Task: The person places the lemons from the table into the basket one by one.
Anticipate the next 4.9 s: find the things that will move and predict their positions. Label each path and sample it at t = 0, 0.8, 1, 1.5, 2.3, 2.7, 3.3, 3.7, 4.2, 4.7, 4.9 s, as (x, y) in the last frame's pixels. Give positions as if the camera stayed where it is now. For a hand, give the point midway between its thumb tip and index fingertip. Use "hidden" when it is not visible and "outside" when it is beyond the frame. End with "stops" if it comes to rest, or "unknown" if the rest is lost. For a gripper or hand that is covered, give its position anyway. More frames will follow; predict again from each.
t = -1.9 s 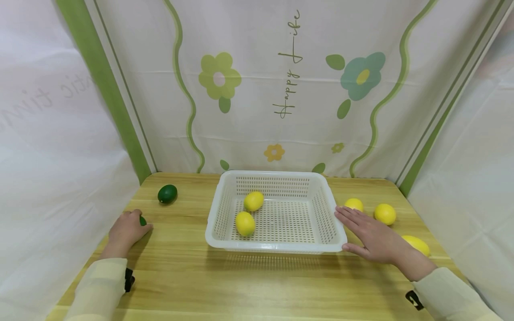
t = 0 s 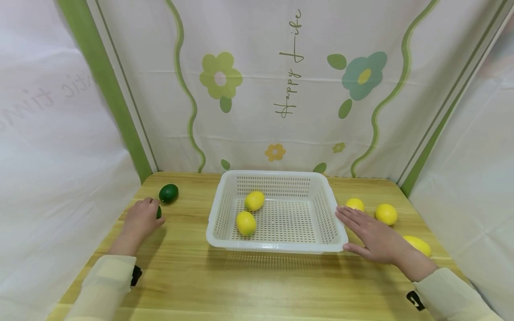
dark green lemon: (153, 213) (167, 203) (170, 201) (179, 196) (200, 191) (214, 191) (229, 194) (233, 195) (235, 196) stops
left hand: (158, 212) (172, 201) (175, 199) (184, 194) (206, 189) (221, 189) (236, 195) (239, 196) (241, 198) stops

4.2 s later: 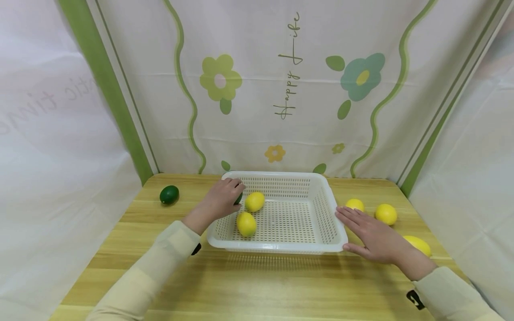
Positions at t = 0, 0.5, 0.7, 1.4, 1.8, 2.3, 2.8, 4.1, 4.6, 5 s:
dark green lemon: (235, 197) (239, 198) (239, 198) (239, 200) (240, 201) (239, 201) (247, 207) stops
left hand: (242, 199) (244, 200) (245, 201) (246, 204) (247, 205) (246, 205) (244, 202) (225, 188) (205, 185) (194, 187)

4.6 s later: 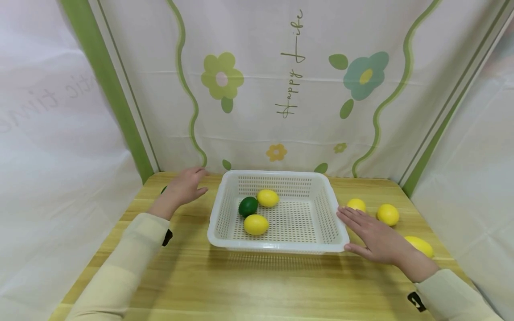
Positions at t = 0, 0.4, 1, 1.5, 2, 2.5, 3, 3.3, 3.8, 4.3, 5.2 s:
dark green lemon: (169, 193) (169, 193) (169, 193) (169, 193) (171, 192) (172, 192) (172, 192) (173, 192) (173, 192) (172, 192) (178, 187)
left hand: (206, 184) (195, 187) (180, 190) (177, 189) (173, 191) (174, 191) (174, 192) (173, 192) (173, 193) (173, 193) (178, 189)

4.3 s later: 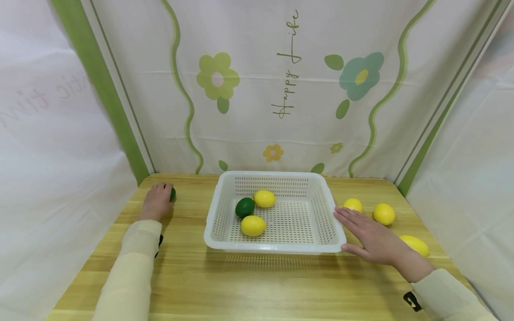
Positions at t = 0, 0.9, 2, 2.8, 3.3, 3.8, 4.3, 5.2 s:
dark green lemon: (168, 193) (174, 188) (186, 179) (194, 176) (204, 176) (214, 179) (221, 185) (232, 201)
left hand: (169, 195) (174, 190) (185, 179) (192, 176) (202, 177) (213, 180) (220, 188) (233, 204)

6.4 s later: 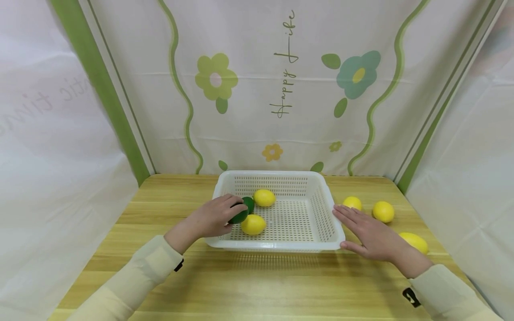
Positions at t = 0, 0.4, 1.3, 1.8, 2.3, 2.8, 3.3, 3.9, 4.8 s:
dark green lemon: (238, 213) (238, 215) (243, 228) stops
left hand: (239, 218) (239, 221) (233, 215) (224, 208) (215, 209) (212, 219) (212, 226) unknown

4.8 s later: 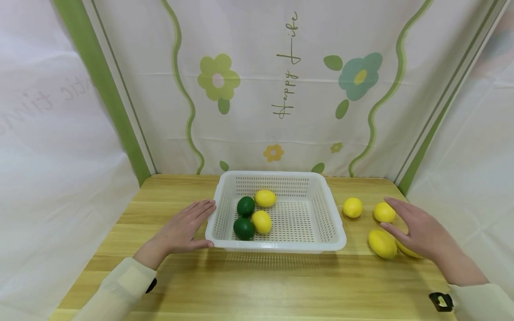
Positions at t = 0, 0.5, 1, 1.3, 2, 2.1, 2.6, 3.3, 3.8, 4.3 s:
yellow lemon: (411, 246) (411, 246) (411, 246) (411, 246) (410, 244) (410, 244) (409, 244) (407, 245) (407, 244) (411, 235)
right hand: (386, 215) (401, 218) (411, 229) (413, 232) (408, 242) (408, 243) (404, 245) (403, 246) (404, 246) (410, 236)

